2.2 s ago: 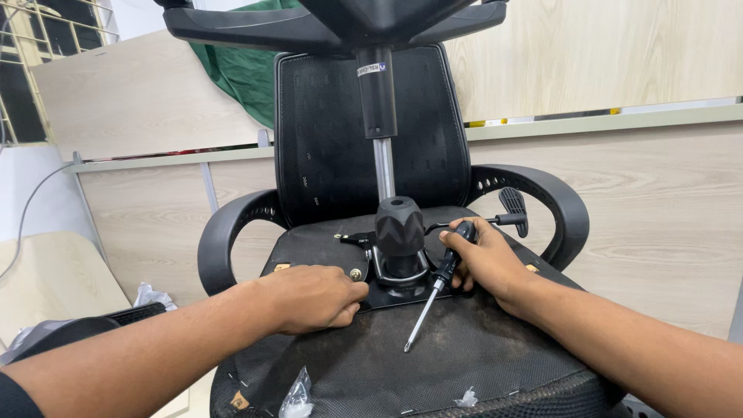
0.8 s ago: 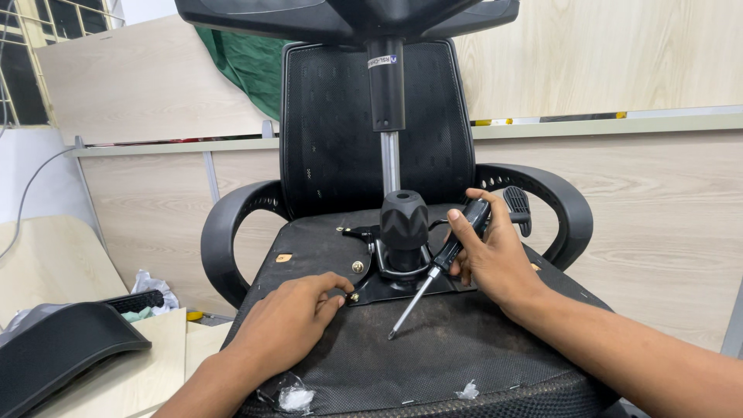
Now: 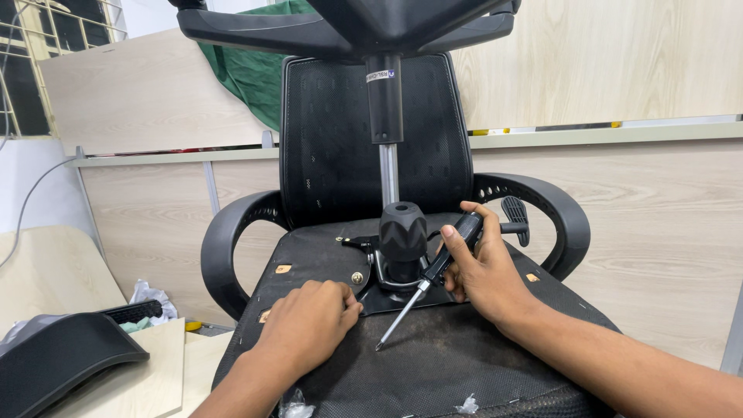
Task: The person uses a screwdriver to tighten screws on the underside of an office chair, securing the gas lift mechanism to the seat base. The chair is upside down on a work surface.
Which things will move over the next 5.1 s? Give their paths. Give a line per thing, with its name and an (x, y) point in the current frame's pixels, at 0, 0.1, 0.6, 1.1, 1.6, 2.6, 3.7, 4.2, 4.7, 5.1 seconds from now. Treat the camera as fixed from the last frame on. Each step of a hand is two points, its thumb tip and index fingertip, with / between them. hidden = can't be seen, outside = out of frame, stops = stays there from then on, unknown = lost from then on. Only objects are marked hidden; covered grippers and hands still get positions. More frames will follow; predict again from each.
black-handled screwdriver: (431, 276) (431, 276) (431, 258) (388, 229) (341, 224) (341, 224) (329, 227) (331, 226) (320, 231) (322, 230)
left hand: (357, 310)/(346, 313) (358, 306)/(344, 309) (358, 305)/(339, 315) (339, 304)/(345, 305) (335, 312)/(341, 307) (339, 312)/(343, 307) stops
right hand: (445, 229)/(464, 207) (446, 230)/(464, 208) (446, 221)/(472, 179) (377, 202)/(378, 148) (325, 207)/(317, 131) (322, 205)/(313, 132) (291, 196)/(292, 168) (307, 189)/(286, 158) (272, 201)/(267, 176) (291, 189)/(277, 178)

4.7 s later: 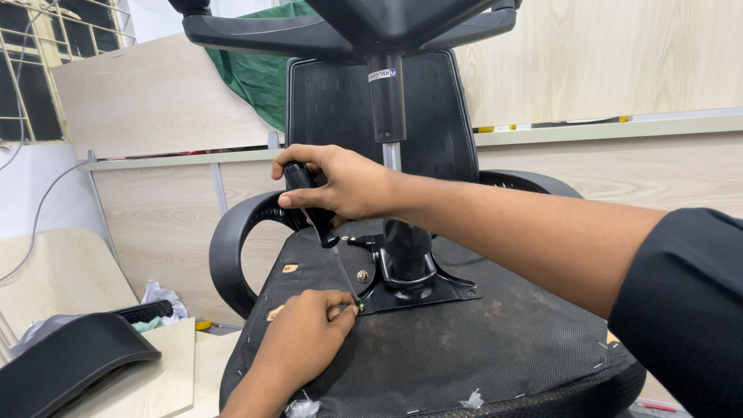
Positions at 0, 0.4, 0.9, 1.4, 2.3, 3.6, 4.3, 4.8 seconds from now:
left hand: (351, 311)/(352, 306) (350, 311)/(351, 308) (348, 312)/(352, 309) (349, 312)/(353, 305) (359, 310)/(355, 308) (370, 306)/(345, 309) (358, 314)/(360, 309) (360, 312)/(357, 311)
right hand: (278, 203)/(273, 178) (297, 191)/(283, 180) (294, 179)/(275, 171) (288, 179)/(281, 187) (285, 202)/(287, 198) (289, 222)/(274, 172) (305, 204)/(295, 170) (319, 213)/(312, 130)

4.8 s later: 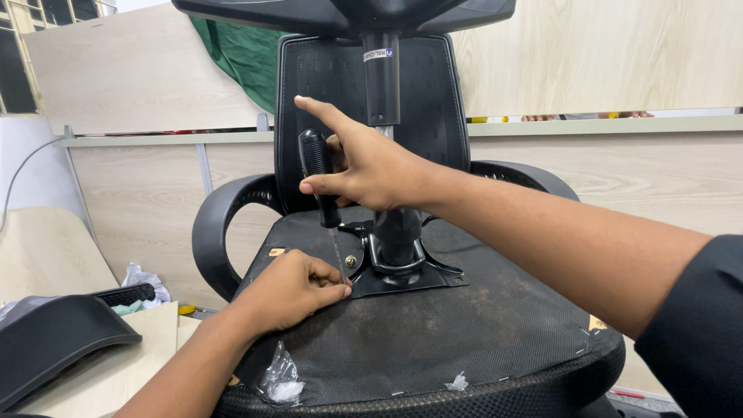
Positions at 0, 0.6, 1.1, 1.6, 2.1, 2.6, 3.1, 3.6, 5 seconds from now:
black-handled screwdriver: (327, 208) (362, 199) (443, 227) (438, 262) (432, 265) (430, 268) stops
right hand: (309, 188)/(304, 102) (354, 163)/(364, 112) (462, 183)/(476, 166) (447, 221)/(449, 215) (439, 224)/(441, 217) (433, 226)/(433, 223) (431, 227)/(433, 224) stops

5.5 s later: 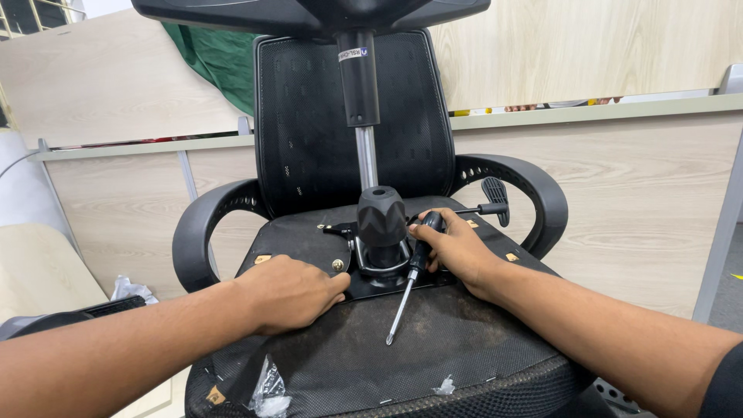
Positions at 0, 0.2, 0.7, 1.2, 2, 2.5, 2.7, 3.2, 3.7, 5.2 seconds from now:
black-handled screwdriver: (414, 271) (414, 271) (415, 270) (416, 269) (410, 300) (445, 302) stops
left hand: (342, 298)/(323, 294) (344, 296)/(330, 288) (326, 301)/(341, 293) (321, 298)/(337, 279) (329, 297)/(328, 283) (329, 301)/(330, 295) (330, 296)/(332, 290) (332, 290)/(331, 290) (325, 290)/(329, 280) (332, 300)/(335, 289)
right hand: (412, 228)/(418, 225) (412, 228)/(418, 224) (413, 227)/(419, 224) (419, 225)/(421, 218) (413, 263)/(421, 253) (433, 268)/(429, 266) (435, 266)/(430, 269) (431, 262)/(426, 262) (433, 262)/(428, 260) (434, 254)/(429, 260)

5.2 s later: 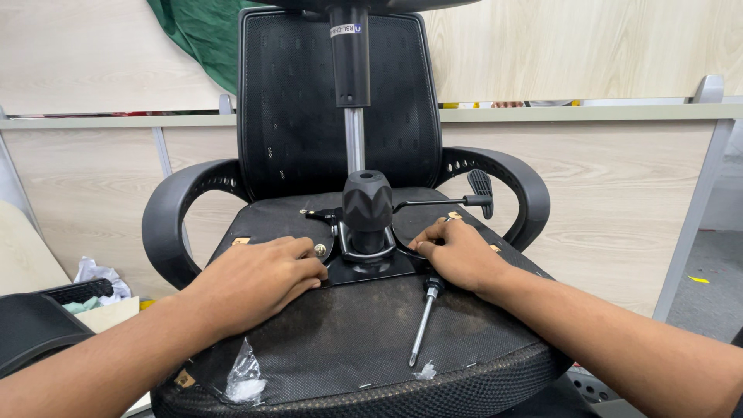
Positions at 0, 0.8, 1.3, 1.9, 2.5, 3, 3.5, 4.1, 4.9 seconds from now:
left hand: (317, 287)/(320, 275) (319, 283)/(322, 277) (315, 278)/(327, 274) (311, 277)/(328, 275) (319, 279)/(308, 276) (323, 281)/(320, 274) (316, 281)/(308, 283) (319, 280)/(312, 277) (323, 281)/(305, 283)

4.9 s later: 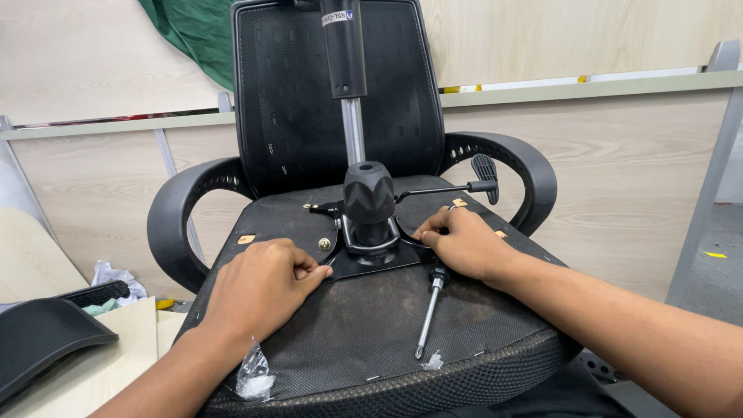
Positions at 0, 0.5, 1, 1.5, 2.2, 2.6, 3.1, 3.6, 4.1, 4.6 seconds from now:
left hand: (326, 275)/(308, 277) (325, 277)/(329, 272) (334, 274)/(312, 287) (323, 278)/(319, 274) (318, 277)/(316, 266) (328, 271)/(309, 288) (320, 273)/(318, 261) (324, 268)/(323, 269) (336, 270)/(317, 282) (325, 271)/(321, 273)

